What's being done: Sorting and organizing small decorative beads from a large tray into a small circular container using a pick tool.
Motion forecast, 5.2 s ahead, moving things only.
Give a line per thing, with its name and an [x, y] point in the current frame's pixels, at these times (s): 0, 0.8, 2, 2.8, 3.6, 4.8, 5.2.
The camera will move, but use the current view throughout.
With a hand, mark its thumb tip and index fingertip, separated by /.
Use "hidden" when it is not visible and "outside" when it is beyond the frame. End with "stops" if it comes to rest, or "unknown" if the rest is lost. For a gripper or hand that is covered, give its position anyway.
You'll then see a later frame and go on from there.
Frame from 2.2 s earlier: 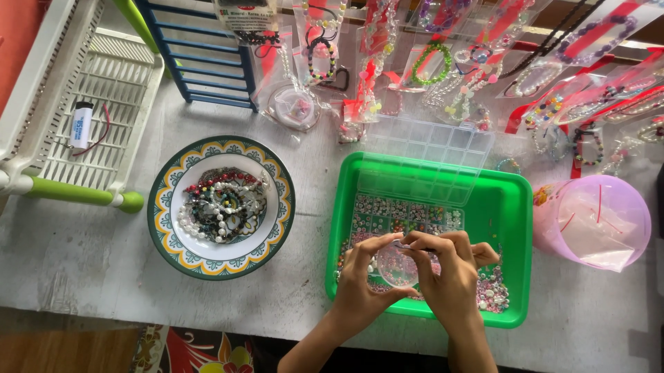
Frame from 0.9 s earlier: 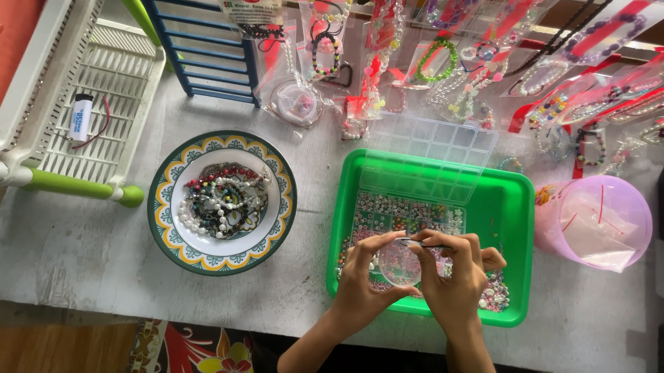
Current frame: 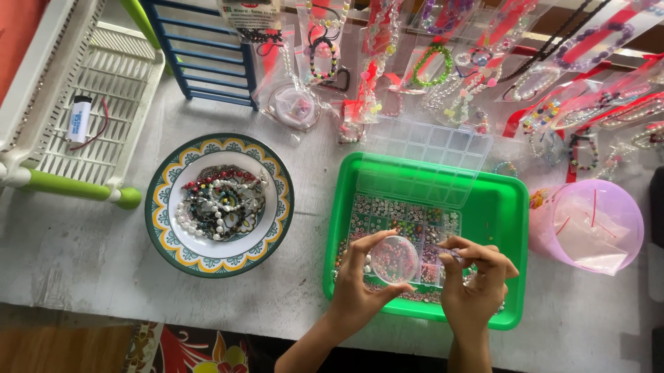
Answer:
thin metal tweezers: [462, 254] [426, 253] [416, 244] [459, 251] [417, 257] [449, 258] [449, 261]
right hand: [446, 251]/[466, 256] [419, 249]/[428, 252] [410, 242]/[415, 244] [447, 244]/[461, 251] [414, 249]/[417, 255] [441, 251]/[455, 260] [436, 255]/[453, 261]

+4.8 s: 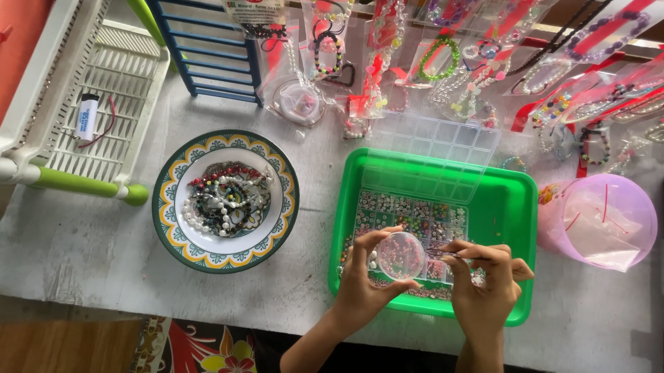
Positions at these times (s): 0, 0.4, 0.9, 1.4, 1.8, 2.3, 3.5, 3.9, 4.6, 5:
thin metal tweezers: [456, 255] [456, 258] [442, 255] [437, 248] [435, 255] [435, 254] [441, 257] [438, 252] stops
right hand: [448, 248]/[462, 256] [444, 252]/[461, 258] [436, 249]/[442, 253] [434, 242]/[428, 245] [425, 252]/[432, 254] [435, 243]/[432, 255] [440, 249]/[440, 256] [431, 244]/[429, 253] stops

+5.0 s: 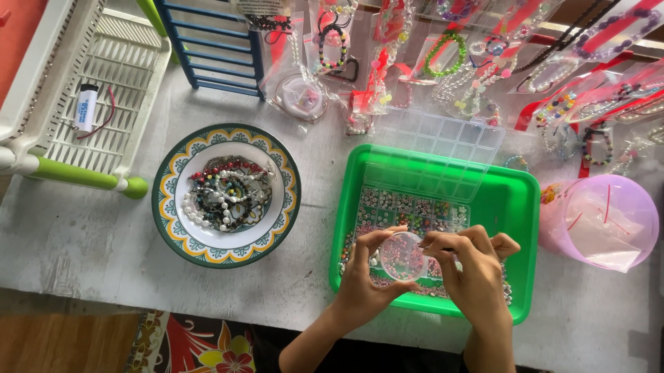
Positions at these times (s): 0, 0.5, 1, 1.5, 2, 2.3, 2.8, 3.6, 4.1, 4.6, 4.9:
thin metal tweezers: [440, 250] [469, 246] [437, 260] [438, 260] [465, 249] [422, 260] [423, 261] [433, 271] [428, 274] [439, 275] [436, 276]
left hand: [419, 287]/[393, 236] [417, 281]/[389, 232] [418, 284]/[391, 235] [418, 284]/[390, 235] [420, 282]/[390, 233] [421, 286]/[392, 235] [421, 286]/[393, 236] [419, 280]/[390, 234] [416, 275]/[392, 235] [423, 299]/[402, 242] [425, 298]/[404, 244]
right hand: [433, 242]/[428, 249] [457, 241]/[469, 246] [434, 255]/[438, 258] [436, 252]/[435, 258] [453, 242]/[464, 248] [417, 255]/[417, 258] [419, 252]/[419, 257] [427, 263]/[428, 268] [418, 271]/[419, 272] [439, 273]/[445, 278] [434, 272]/[435, 280]

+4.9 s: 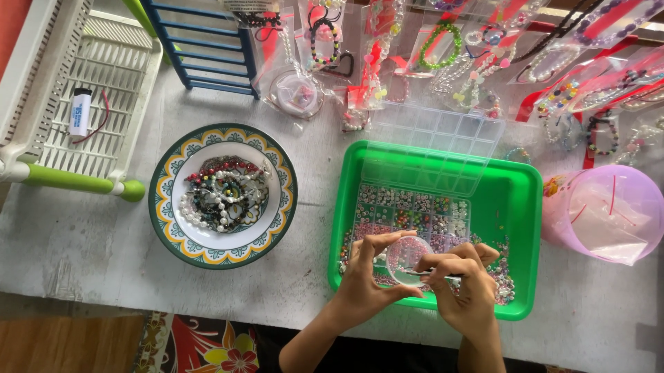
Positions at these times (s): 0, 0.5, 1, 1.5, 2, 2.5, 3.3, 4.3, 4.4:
thin metal tweezers: [434, 275] [426, 273] [444, 279] [448, 277] [455, 268] [496, 277] [431, 279] [437, 257] [422, 260]
left hand: [423, 297]/[401, 242] [422, 295]/[400, 244] [425, 297]/[403, 243] [425, 298]/[403, 242] [427, 298]/[402, 245] [425, 295]/[403, 241] [427, 298]/[411, 238] [425, 286]/[401, 227] [423, 285]/[401, 228]
right hand: [431, 270]/[433, 279] [419, 264]/[417, 272] [439, 272]/[441, 282] [444, 274]/[446, 283] [444, 262]/[448, 269] [491, 270]/[502, 281] [425, 272]/[427, 275] [433, 250]/[443, 259] [421, 254]/[419, 258]

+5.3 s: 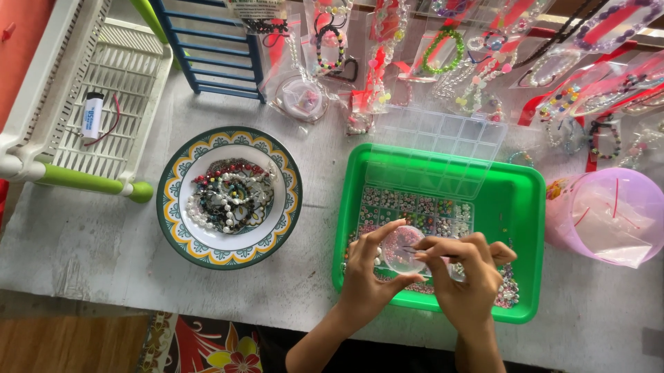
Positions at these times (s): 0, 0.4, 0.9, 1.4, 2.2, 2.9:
thin metal tweezers: [432, 254] [456, 239] [414, 266] [421, 265] [408, 242] [409, 246]
right hand: [426, 245]/[430, 255] [447, 235]/[454, 239] [407, 259]/[404, 264] [419, 254]/[417, 263] [397, 245]/[408, 238] [403, 241]/[407, 245]

